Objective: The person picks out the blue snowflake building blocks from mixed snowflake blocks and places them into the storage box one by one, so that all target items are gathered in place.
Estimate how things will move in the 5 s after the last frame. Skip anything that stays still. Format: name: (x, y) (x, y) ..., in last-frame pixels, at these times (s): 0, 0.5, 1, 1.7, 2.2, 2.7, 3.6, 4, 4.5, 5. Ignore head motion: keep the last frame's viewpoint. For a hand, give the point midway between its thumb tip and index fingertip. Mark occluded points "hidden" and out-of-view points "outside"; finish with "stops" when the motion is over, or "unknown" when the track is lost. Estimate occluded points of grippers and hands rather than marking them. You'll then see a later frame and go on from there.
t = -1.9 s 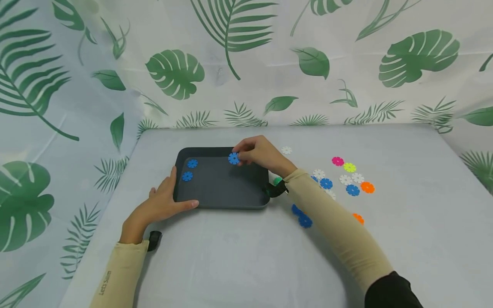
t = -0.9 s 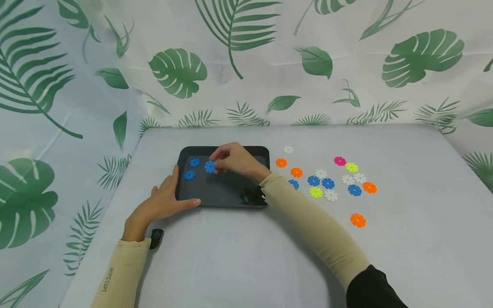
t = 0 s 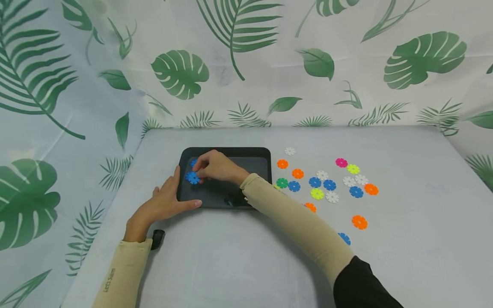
blue snowflake block: (194, 178) (190, 181) (189, 188) (186, 192) stops
right hand: (205, 174) (201, 176) (200, 183) (197, 185) (197, 184) (195, 173) (223, 159) (235, 158) (255, 155) (277, 156)

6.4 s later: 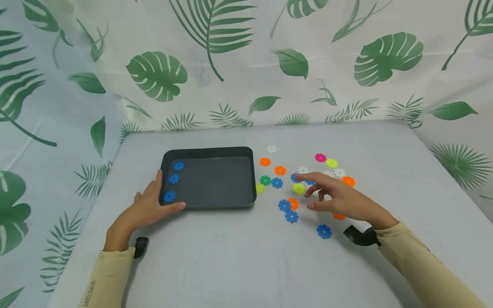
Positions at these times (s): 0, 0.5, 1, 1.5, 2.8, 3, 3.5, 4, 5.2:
blue snowflake block: (324, 231) (324, 231) (324, 231) (325, 232) (317, 227) (308, 222) (282, 208) (263, 199) (227, 175)
right hand: (308, 191) (320, 207) (328, 224) (326, 231) (321, 223) (314, 218) (291, 204) (271, 194) (238, 171)

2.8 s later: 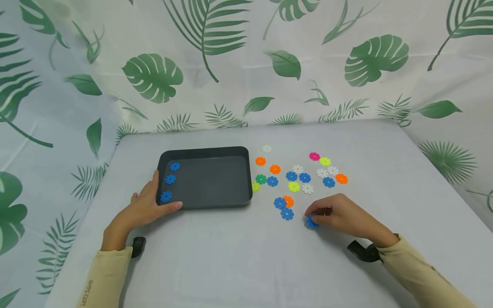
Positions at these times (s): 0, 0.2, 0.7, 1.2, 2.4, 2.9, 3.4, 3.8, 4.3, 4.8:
blue snowflake block: (311, 222) (303, 218) (277, 205) (259, 196) (224, 174) (212, 163) (200, 159) (192, 158) stops
right hand: (315, 219) (308, 214) (286, 201) (267, 191) (234, 170) (222, 160) (211, 156) (202, 155) (199, 158) (200, 159)

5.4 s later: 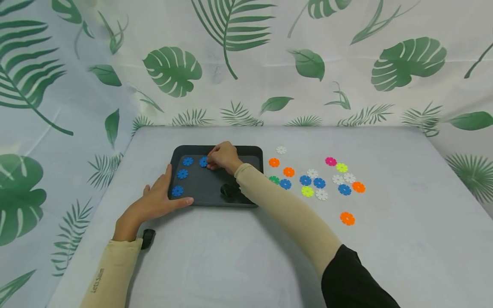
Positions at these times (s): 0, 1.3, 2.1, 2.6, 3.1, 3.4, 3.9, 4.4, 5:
right hand: (215, 159) (218, 151) (241, 141) (260, 143) (276, 148) (289, 150) (311, 154) (322, 158) (338, 163)

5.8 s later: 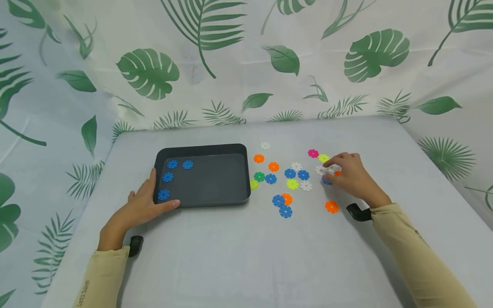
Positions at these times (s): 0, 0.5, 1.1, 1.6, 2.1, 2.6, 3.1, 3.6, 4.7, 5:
blue snowflake block: (327, 180) (327, 178) (326, 177) (324, 178) (312, 172) (300, 169) (288, 167) (274, 165) (239, 162) (230, 163)
right hand: (332, 173) (334, 180) (332, 178) (331, 175) (321, 168) (310, 166) (298, 164) (285, 162) (251, 159) (242, 159)

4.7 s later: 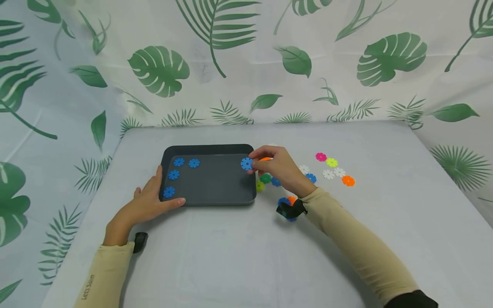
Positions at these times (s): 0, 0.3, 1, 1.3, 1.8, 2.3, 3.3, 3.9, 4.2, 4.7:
blue snowflake block: (247, 163) (237, 164) (217, 161) (207, 161) (197, 162) (192, 167) (191, 174) stops
right hand: (258, 160) (250, 160) (228, 158) (218, 159) (208, 159) (202, 164) (203, 170) (205, 171) (203, 168) (209, 160)

